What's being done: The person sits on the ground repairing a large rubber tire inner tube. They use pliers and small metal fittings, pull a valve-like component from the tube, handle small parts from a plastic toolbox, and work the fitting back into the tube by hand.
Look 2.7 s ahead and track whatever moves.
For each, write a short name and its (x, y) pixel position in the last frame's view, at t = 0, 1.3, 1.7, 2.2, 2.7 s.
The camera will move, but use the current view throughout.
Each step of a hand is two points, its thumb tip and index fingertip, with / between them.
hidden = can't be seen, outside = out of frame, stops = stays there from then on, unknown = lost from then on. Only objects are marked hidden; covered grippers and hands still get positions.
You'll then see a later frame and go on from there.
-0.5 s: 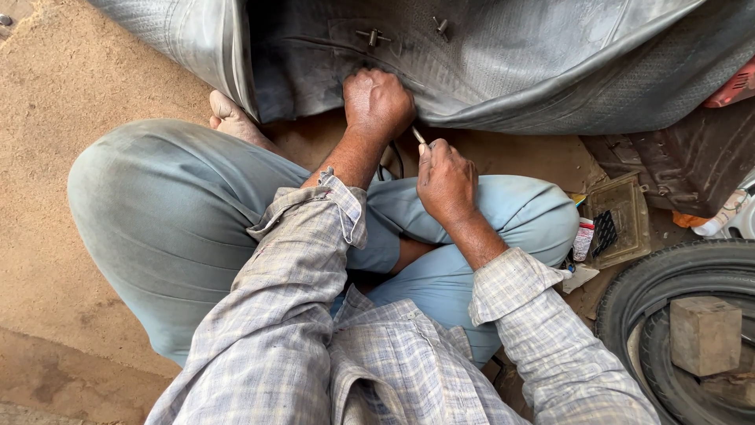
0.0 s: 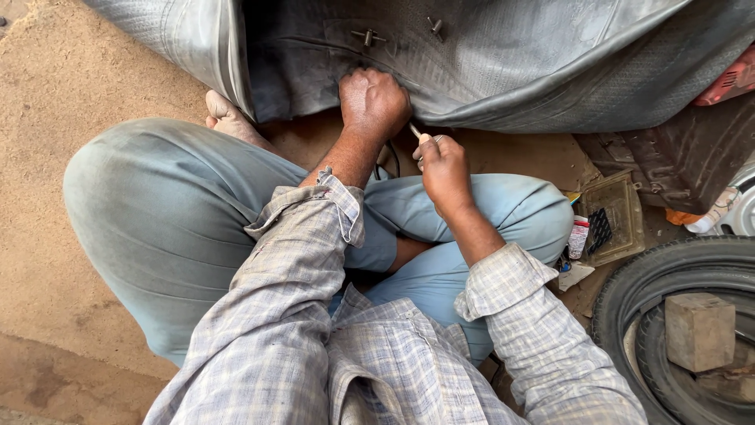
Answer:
left hand: (392, 94)/(382, 99) (427, 120)/(402, 123) (433, 114)/(402, 130) (433, 116)/(404, 122) (433, 115)/(405, 124)
right hand: (424, 137)/(420, 156) (422, 155)/(429, 132) (427, 148)/(428, 130) (419, 150)/(424, 134) (419, 147)/(425, 135)

